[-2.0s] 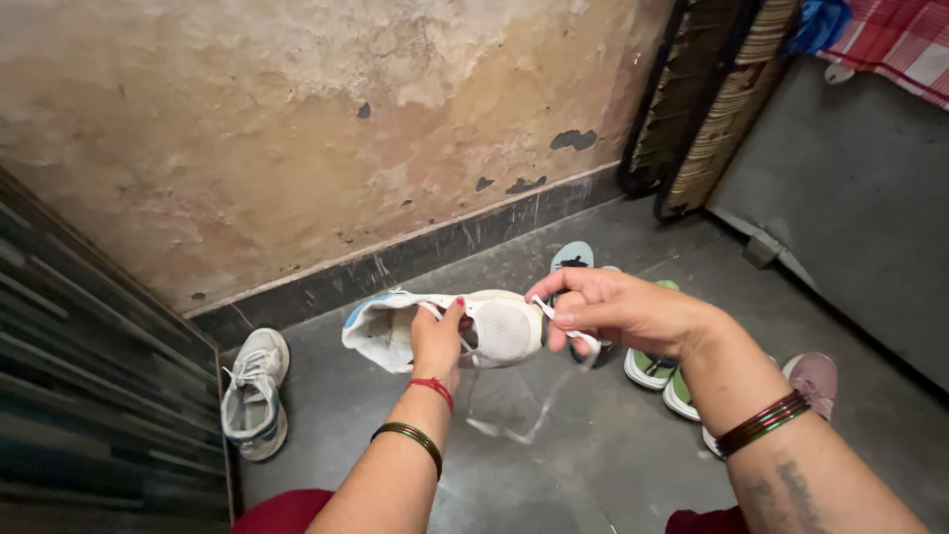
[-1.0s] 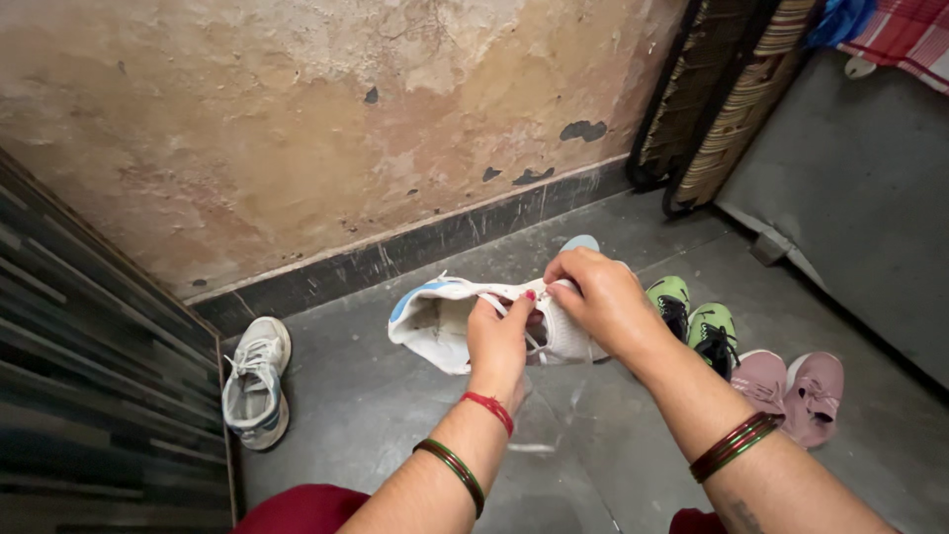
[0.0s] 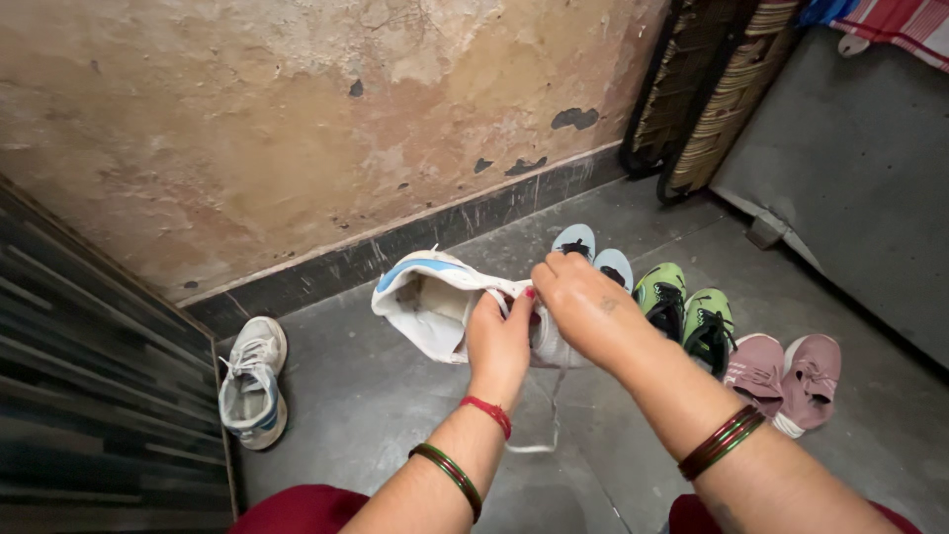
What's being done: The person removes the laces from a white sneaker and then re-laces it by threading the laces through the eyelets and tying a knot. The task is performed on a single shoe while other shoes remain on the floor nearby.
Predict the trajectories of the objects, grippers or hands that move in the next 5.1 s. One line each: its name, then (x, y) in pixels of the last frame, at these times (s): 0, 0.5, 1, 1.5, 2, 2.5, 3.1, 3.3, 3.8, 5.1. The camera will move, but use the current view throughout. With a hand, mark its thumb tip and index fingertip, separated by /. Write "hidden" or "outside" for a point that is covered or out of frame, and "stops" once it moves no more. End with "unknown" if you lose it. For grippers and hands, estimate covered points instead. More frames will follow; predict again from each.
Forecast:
white sneaker with blue heel: (482, 311) (480, 321) (483, 321) (489, 317) (501, 319) (492, 312) (494, 307) (488, 301) (496, 288) (425, 279)
white shoelace: (546, 363) (539, 352) (541, 354) (531, 326) (548, 342) (527, 313) (515, 306) (507, 300) (516, 284) (502, 284)
left hand: (528, 292)/(528, 299) (514, 288)/(520, 299) (515, 290)/(524, 292) (512, 280)/(519, 279) (521, 280)/(536, 306) (494, 280)/(513, 283) (493, 280)/(502, 298) (483, 272)/(497, 290) (503, 269)/(513, 294) (416, 248)/(440, 252)
right hand: (549, 296)/(546, 290) (536, 296)/(536, 290) (536, 308)/(539, 292) (543, 295)/(533, 255) (548, 301)/(542, 268) (535, 294)/(538, 275) (522, 291)/(518, 301) (514, 298)/(502, 301) (528, 277)/(528, 284) (542, 314)/(543, 316)

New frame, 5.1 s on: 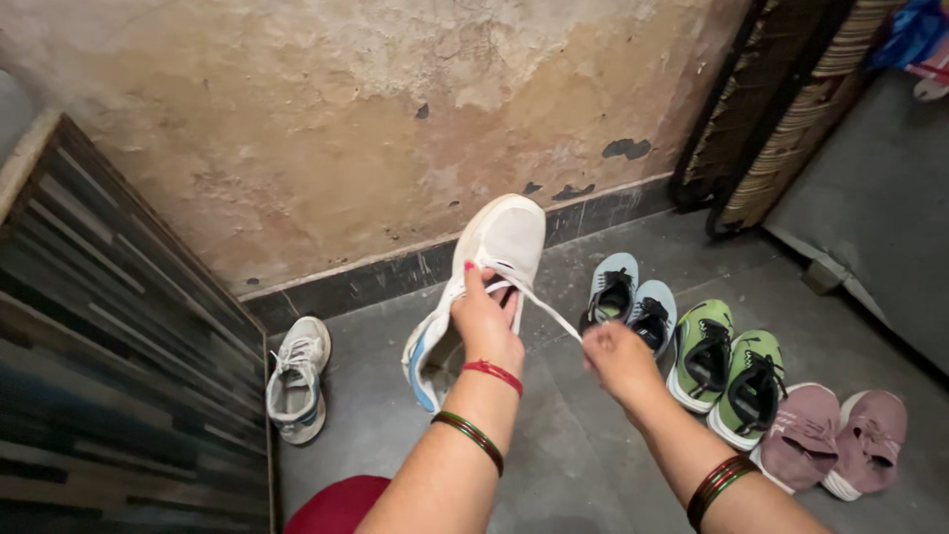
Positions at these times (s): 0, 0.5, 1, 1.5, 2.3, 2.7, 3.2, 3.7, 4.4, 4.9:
white sneaker with blue heel: (474, 297) (516, 309) (497, 321) (472, 319) (509, 322) (483, 320) (485, 315) (507, 325) (463, 313) (512, 321)
white shoelace: (546, 309) (553, 299) (532, 307) (531, 328) (543, 311) (524, 318) (542, 330) (540, 316) (529, 320) (542, 307)
left hand: (468, 267)/(490, 273) (516, 282)/(533, 291) (493, 287)/(511, 296) (473, 286)/(490, 290) (513, 294)/(531, 303) (483, 287)/(500, 294) (485, 282)/(503, 288) (506, 297)/(525, 304) (457, 280)/(478, 281) (512, 291)/(532, 302)
right hand: (584, 341)/(584, 343) (560, 310)/(569, 293) (560, 332)/(538, 306) (578, 370)/(568, 367) (559, 320)/(550, 302) (569, 349)/(545, 341) (566, 337)/(567, 333) (557, 323)/(550, 311) (587, 360)/(582, 355) (546, 320)/(550, 303)

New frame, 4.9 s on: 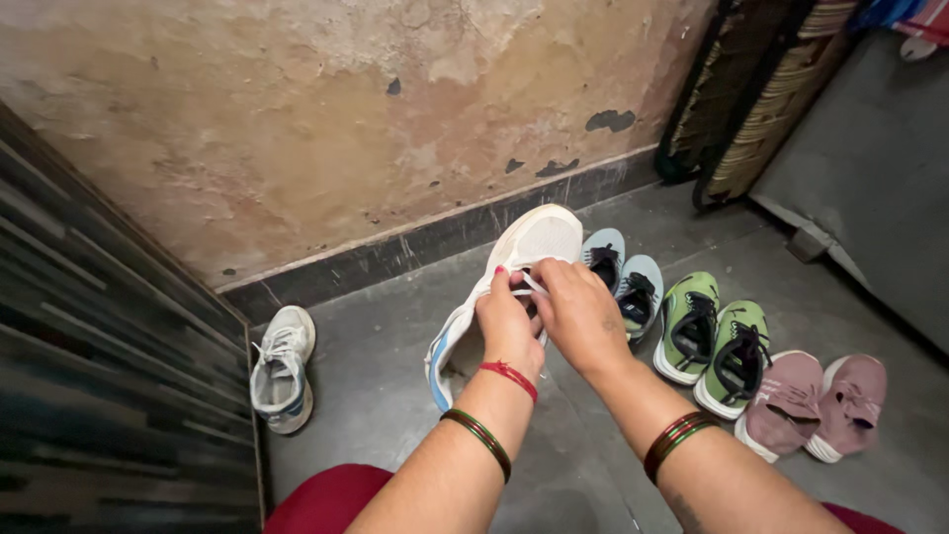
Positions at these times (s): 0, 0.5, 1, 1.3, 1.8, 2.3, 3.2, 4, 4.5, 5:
white sneaker with blue heel: (501, 300) (506, 306) (490, 302) (461, 299) (467, 297) (477, 290) (525, 321) (568, 332) (566, 306) (577, 350)
white shoelace: (528, 283) (536, 305) (534, 300) (523, 312) (534, 316) (539, 309) (555, 362) (592, 353) (580, 330) (579, 360)
left hand: (500, 269)/(520, 279) (507, 276)/(528, 286) (490, 268)/(508, 276) (458, 267)/(476, 271) (460, 264)/(477, 272) (473, 256)/(489, 270) (560, 305)/(567, 313) (566, 301)/(547, 303) (565, 338)/(561, 308) (559, 358)/(547, 340)
right hand: (533, 297)/(536, 279) (542, 283)/(539, 285) (546, 309)/(546, 302) (545, 327)/(546, 319) (568, 346)/(568, 338) (570, 332)/(576, 326) (570, 325)/(575, 301) (603, 299)/(598, 259) (610, 277)/(618, 241) (615, 322)/(607, 302)

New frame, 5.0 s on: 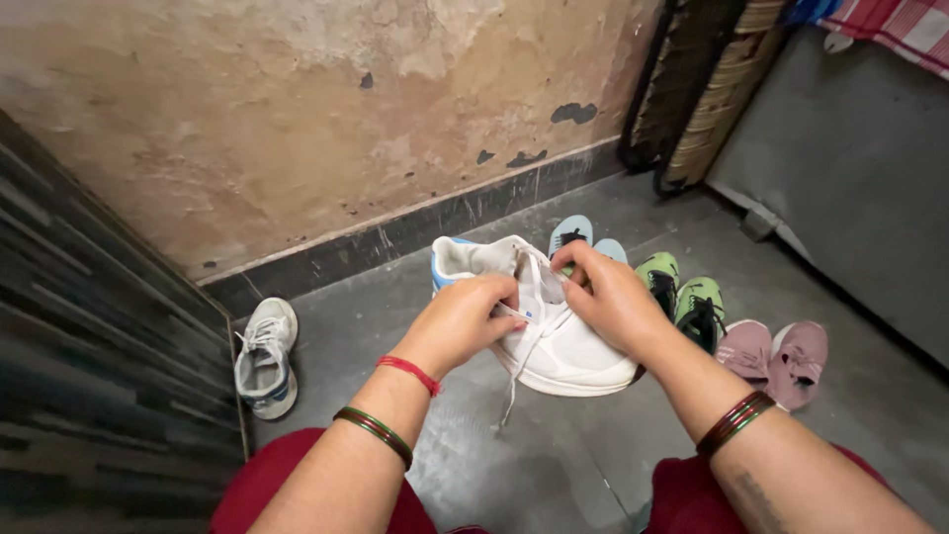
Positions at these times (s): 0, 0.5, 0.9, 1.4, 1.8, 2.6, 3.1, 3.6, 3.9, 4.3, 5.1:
white sneaker with blue heel: (534, 317) (561, 328) stops
white shoelace: (537, 326) (566, 343) (556, 336) (549, 318) (557, 311) (566, 302) (567, 309) (575, 298) (556, 314) (579, 294) (557, 314)
left hand: (518, 326)/(506, 310) (551, 335)/(549, 313) (536, 322)/(546, 326) (546, 304)/(543, 321) (552, 322)/(544, 318) stops
right hand: (569, 290)/(560, 272) (589, 333)/(577, 329) (577, 338)/(579, 334) (565, 324)/(563, 319) (578, 309)/(575, 301) (575, 292)/(568, 285) (573, 296)/(560, 289) (611, 257)/(610, 249) (565, 302)/(552, 296) (609, 254)/(608, 242) (569, 307)/(555, 301)

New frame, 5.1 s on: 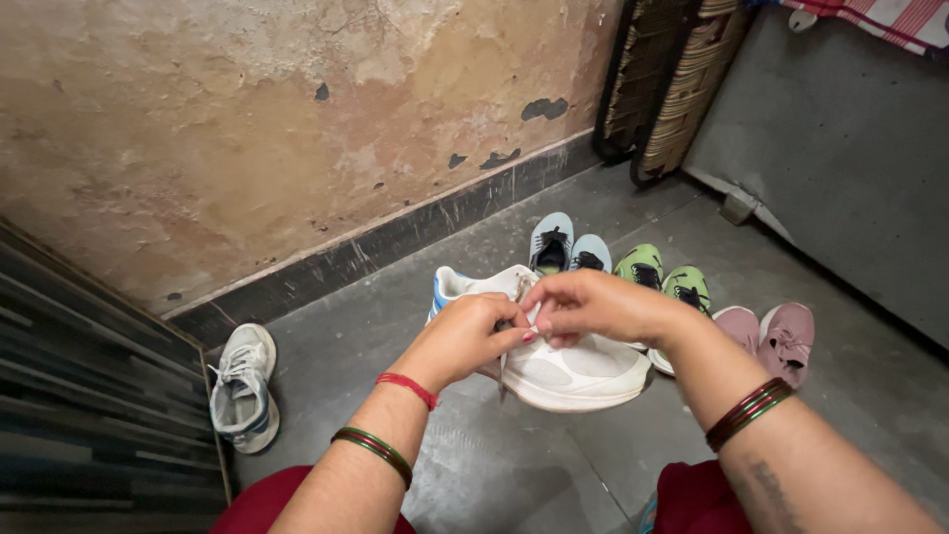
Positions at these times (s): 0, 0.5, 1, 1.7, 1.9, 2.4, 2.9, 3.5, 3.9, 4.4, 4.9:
white sneaker with blue heel: (534, 338) (535, 339) (532, 339) (530, 340) (534, 340) (543, 335) (544, 339) (544, 346) (536, 345) (518, 324) (513, 313)
white shoelace: (534, 326) (544, 318) (550, 311) (538, 325) (538, 327) (538, 322) (537, 330) (535, 335) (530, 334) (521, 309) (506, 298)
left hand: (531, 337)/(522, 332) (531, 339)/(523, 334) (530, 339)/(522, 333) (528, 339)/(523, 335) (530, 343)/(520, 335) (519, 345)/(520, 314) (524, 343)/(520, 326) (525, 352)/(525, 336) (522, 349)/(520, 332) (514, 324)/(507, 311) (508, 310)/(500, 298)
right hand: (546, 318)/(531, 312) (548, 303)/(537, 296) (569, 284)/(566, 280) (547, 324)/(540, 320) (536, 326)/(531, 326) (549, 320)/(545, 320) (552, 326)/(546, 328) (543, 335)/(538, 338) (537, 337)/(538, 346) (530, 301)/(518, 292) (517, 319)/(515, 289)

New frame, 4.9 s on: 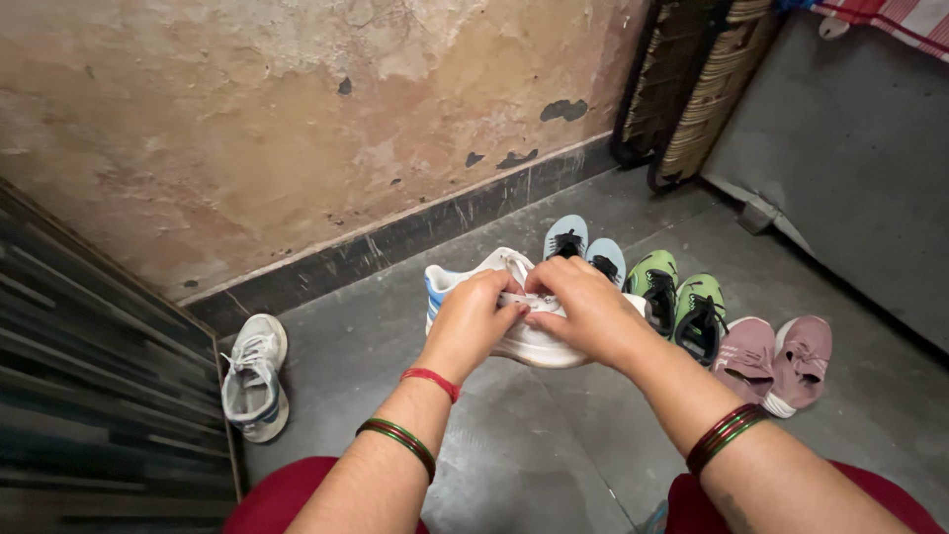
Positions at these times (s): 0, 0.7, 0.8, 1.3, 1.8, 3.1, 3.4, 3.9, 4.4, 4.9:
white sneaker with blue heel: (528, 311) (521, 319) (519, 321) (517, 322) (521, 322) (506, 277) (508, 272) (490, 294) (465, 287) (466, 281)
white shoelace: (522, 297) (503, 293) (502, 294) (509, 297) (506, 296) (513, 258) (518, 256) (504, 284) (475, 273) (483, 270)
left hand: (523, 308)/(515, 296) (513, 297)/(510, 299) (513, 299)/(510, 300) (513, 304)/(506, 306) (509, 299)/(510, 302) (511, 285)/(500, 287) (514, 287)/(507, 281) (459, 258)/(503, 285) (435, 253)/(474, 247) (432, 252)/(472, 245)
right hand: (532, 317)/(531, 288) (531, 310)/(525, 298) (529, 307)/(524, 296) (527, 301)/(527, 281) (524, 299)/(523, 290) (603, 233)/(626, 214) (607, 231)/(631, 196) (582, 231)/(599, 189) (562, 248)/(563, 241) (518, 285)/(520, 292)

